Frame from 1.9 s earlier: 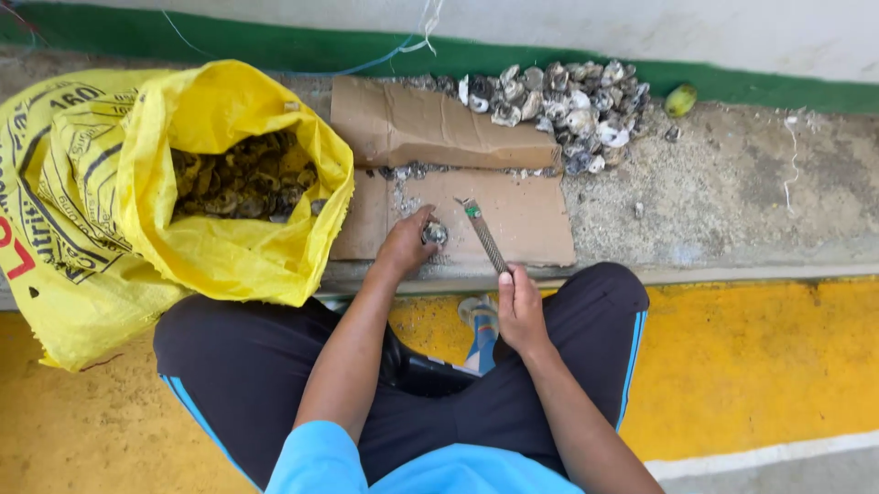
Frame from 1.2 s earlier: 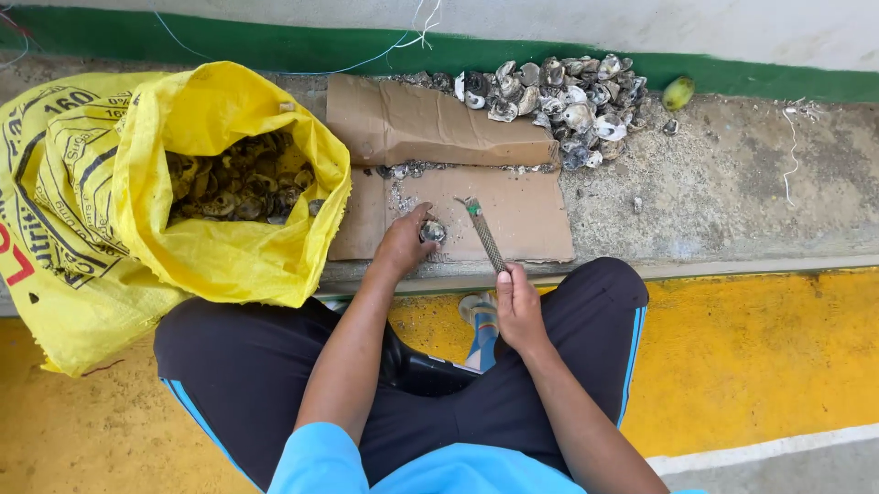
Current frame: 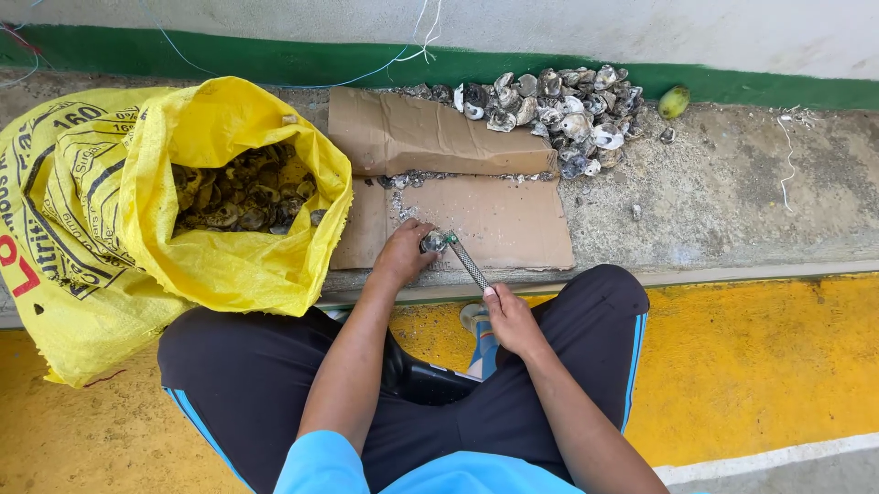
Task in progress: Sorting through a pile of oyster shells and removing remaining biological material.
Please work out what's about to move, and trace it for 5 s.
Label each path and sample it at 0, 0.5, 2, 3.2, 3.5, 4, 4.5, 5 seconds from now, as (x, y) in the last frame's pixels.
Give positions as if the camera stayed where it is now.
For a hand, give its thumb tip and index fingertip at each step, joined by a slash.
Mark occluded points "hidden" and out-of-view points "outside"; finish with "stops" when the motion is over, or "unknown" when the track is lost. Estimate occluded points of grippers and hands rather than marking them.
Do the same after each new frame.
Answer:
metal rod pick with green tie: (470, 265) (467, 267) (470, 263) (469, 267) (465, 270) (482, 255) (468, 263) (493, 247)
left hand: (436, 257)/(433, 226) (437, 258)/(431, 226) (438, 254)/(432, 224) (436, 258)/(431, 231) (436, 260)/(433, 226) (435, 260)/(432, 230) (436, 259)/(434, 226) (429, 228)/(429, 219)
right hand: (486, 291)/(490, 297) (484, 290)/(488, 301) (492, 284)/(490, 292) (487, 291)/(489, 298) (486, 293)/(487, 301) (495, 284)/(493, 297) (482, 288)/(491, 301) (501, 280)/(498, 295)

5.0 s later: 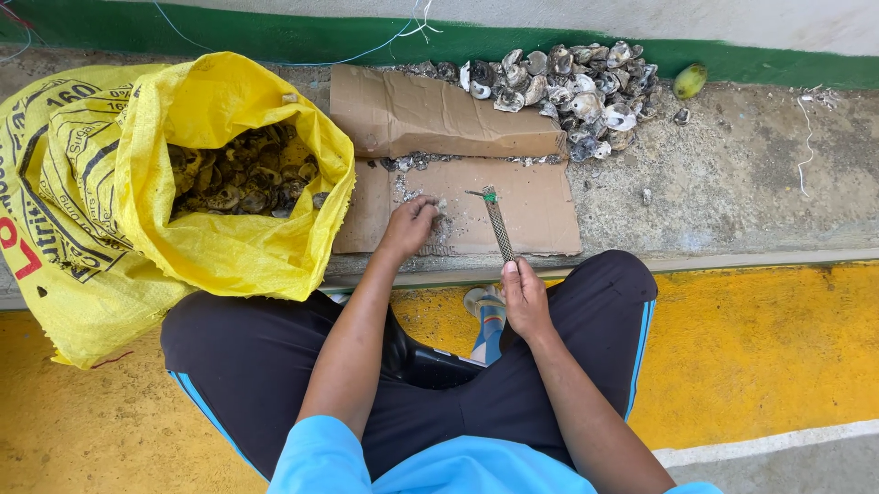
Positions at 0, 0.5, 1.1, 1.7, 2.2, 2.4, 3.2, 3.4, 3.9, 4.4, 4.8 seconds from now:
metal rod pick with green tie: (500, 231) (477, 241) (479, 240) (475, 239) (497, 231) (485, 236) (494, 230) (480, 238) (506, 229) (531, 222) (513, 224)
gray and white oyster shell: (431, 213) (427, 215) (431, 222) (437, 224) (436, 225) (435, 234) (437, 226) (434, 233) (436, 228) (442, 207) (437, 206)
left hand: (434, 210)/(435, 200) (432, 217)/(432, 208) (435, 238)/(429, 209) (444, 240)/(435, 215) (440, 244)/(432, 221) (439, 243)/(431, 216) (440, 244)/(433, 218) (437, 242)/(430, 217) (440, 240)/(432, 216) (430, 188)/(443, 198) (438, 192)/(439, 202)
right hand: (507, 264)/(504, 279) (492, 268)/(497, 284) (490, 268)/(498, 282) (489, 269)/(495, 275) (496, 267)/(497, 278) (495, 266)/(497, 276) (496, 267)/(496, 276) (492, 263)/(493, 270) (514, 259)/(506, 270) (535, 253)/(517, 263) (523, 260)/(508, 270)

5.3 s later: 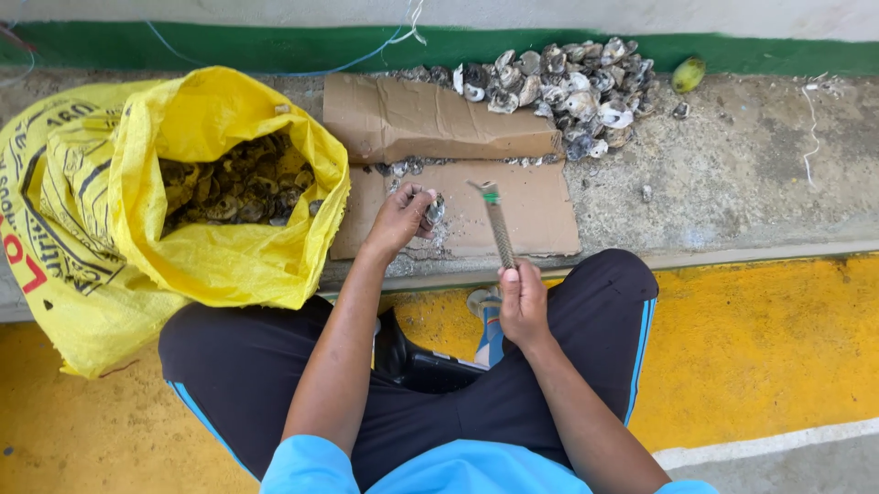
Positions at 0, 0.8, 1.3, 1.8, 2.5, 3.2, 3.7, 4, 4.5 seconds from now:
metal rod pick with green tie: (500, 233) (470, 238) (469, 242) (470, 239) (509, 217) (496, 222) (493, 224) stops
left hand: (431, 191)/(429, 200) (428, 197)/(429, 202) (428, 199)/(429, 199) (424, 204)/(424, 199) (420, 211)/(406, 192) (453, 233)/(426, 221) (350, 178)/(324, 157) (260, 213)/(233, 191) (253, 231)/(240, 217)
right hand: (504, 271)/(499, 271) (485, 273)/(488, 280) (476, 276)/(484, 277) (478, 273)/(483, 281) (518, 249)/(502, 263) (506, 248)/(494, 264) (503, 251)/(492, 267) (497, 253)/(488, 271) (502, 259)/(492, 275)

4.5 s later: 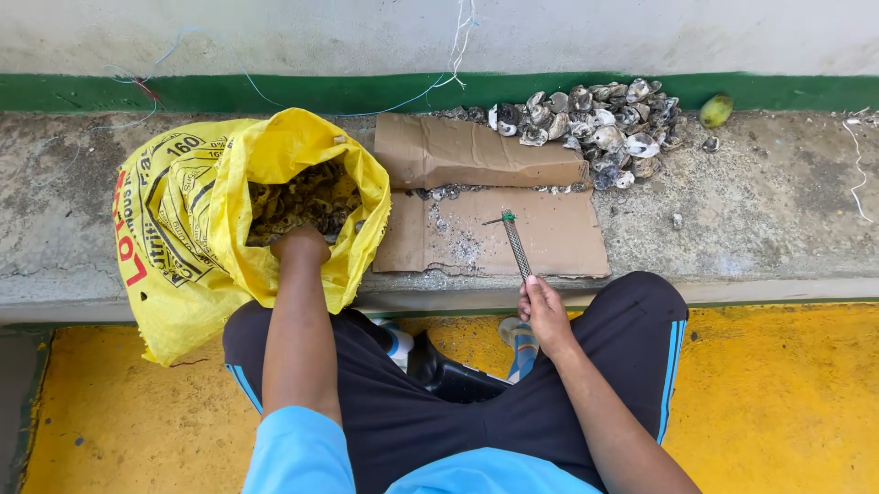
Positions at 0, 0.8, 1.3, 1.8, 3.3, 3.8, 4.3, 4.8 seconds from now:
metal rod pick with green tie: (518, 250) (513, 253) (514, 252) (518, 249) (520, 257) (543, 255) (550, 251) (532, 265)
dark oyster shell: hidden hidden hidden (384, 184) (451, 230) (502, 285) (501, 284) (466, 260)
small dark oyster shell piece: hidden hidden hidden hidden hidden hidden (514, 284) (515, 305)
left hand: (315, 247)/(305, 236) (317, 225)/(325, 214) (317, 231)/(323, 217) (387, 193)/(380, 182) (455, 247)/(444, 224) (506, 305)/(502, 275) (506, 301)/(502, 277) (478, 274)/(472, 253)
right hand: (531, 279)/(522, 294) (527, 282)/(518, 299) (529, 281)/(520, 297) (533, 282)/(524, 296) (530, 289)/(524, 301) (516, 283)/(536, 293) (524, 282)/(539, 287) (522, 295)/(535, 300)

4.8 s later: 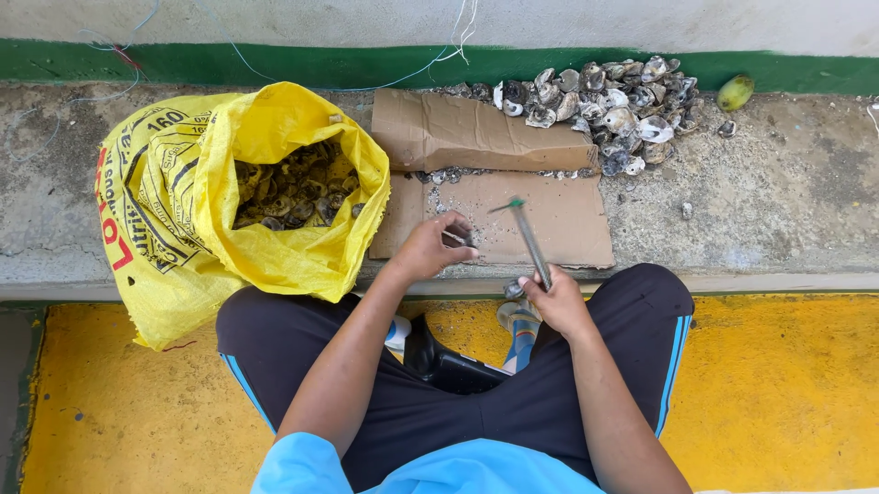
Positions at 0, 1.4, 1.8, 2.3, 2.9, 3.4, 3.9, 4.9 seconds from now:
metal rod pick with green tie: (533, 247) (511, 253) (509, 254) (506, 255) (537, 236) (535, 231) (536, 230) (527, 242)
small dark oyster shell piece: (514, 288) (459, 197) stops
left hand: (477, 257)/(471, 235) (437, 271)/(422, 220) (438, 271)/(420, 228) (438, 243)/(439, 225) (460, 266)/(452, 243) stops
right hand: (521, 278)/(535, 284) (523, 279)/(524, 303) (521, 281)/(524, 302) (519, 280)/(523, 297) (535, 271)/(539, 280) (537, 270)/(540, 276) (541, 261)/(540, 270) (533, 268)/(538, 278)

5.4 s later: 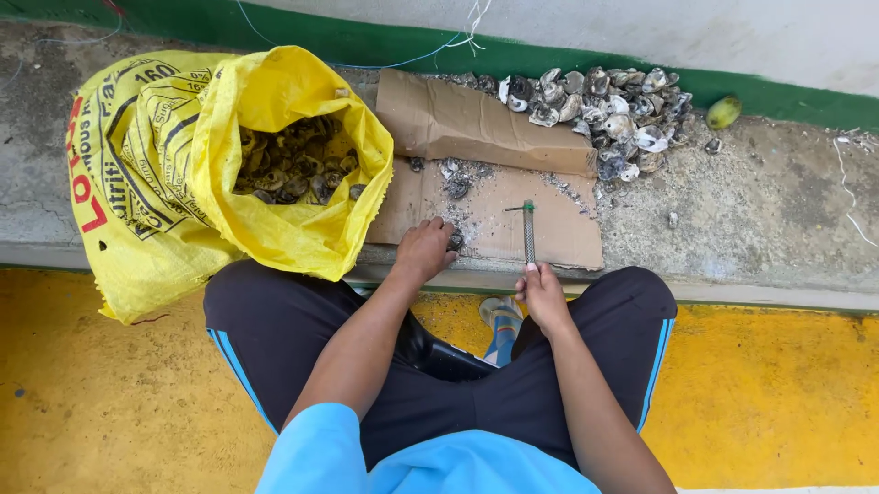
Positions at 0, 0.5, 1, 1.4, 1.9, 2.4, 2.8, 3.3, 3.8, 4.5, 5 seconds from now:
metal rod pick with green tie: (529, 237) (490, 278) (507, 265) (489, 276) (516, 266) (508, 266) (511, 267) (508, 268) (555, 252) (509, 263) (512, 263)
dark oyster shell: (455, 240) (452, 255) (452, 252) (450, 252) (451, 250) (451, 262) (453, 254) (454, 262) (466, 234) (461, 225) (460, 223)
left hand: (452, 259)/(448, 233) (448, 270)/(455, 243) (451, 266)/(452, 243) (450, 267)/(451, 243) (450, 271)/(451, 248) (451, 273)/(453, 249) (451, 272)/(453, 249) (450, 272)/(450, 250) (460, 230)/(463, 240) (456, 221)/(462, 234) (455, 219)/(462, 232)
right hand: (531, 266)/(521, 271) (504, 301)/(510, 295) (513, 298)/(519, 287) (509, 297)/(515, 291) (513, 300)/(518, 288) (513, 299)/(516, 296) (511, 301)/(515, 293) (514, 299)/(519, 292) (556, 287)/(542, 288) (516, 296)/(521, 284) (519, 294)/(525, 283)

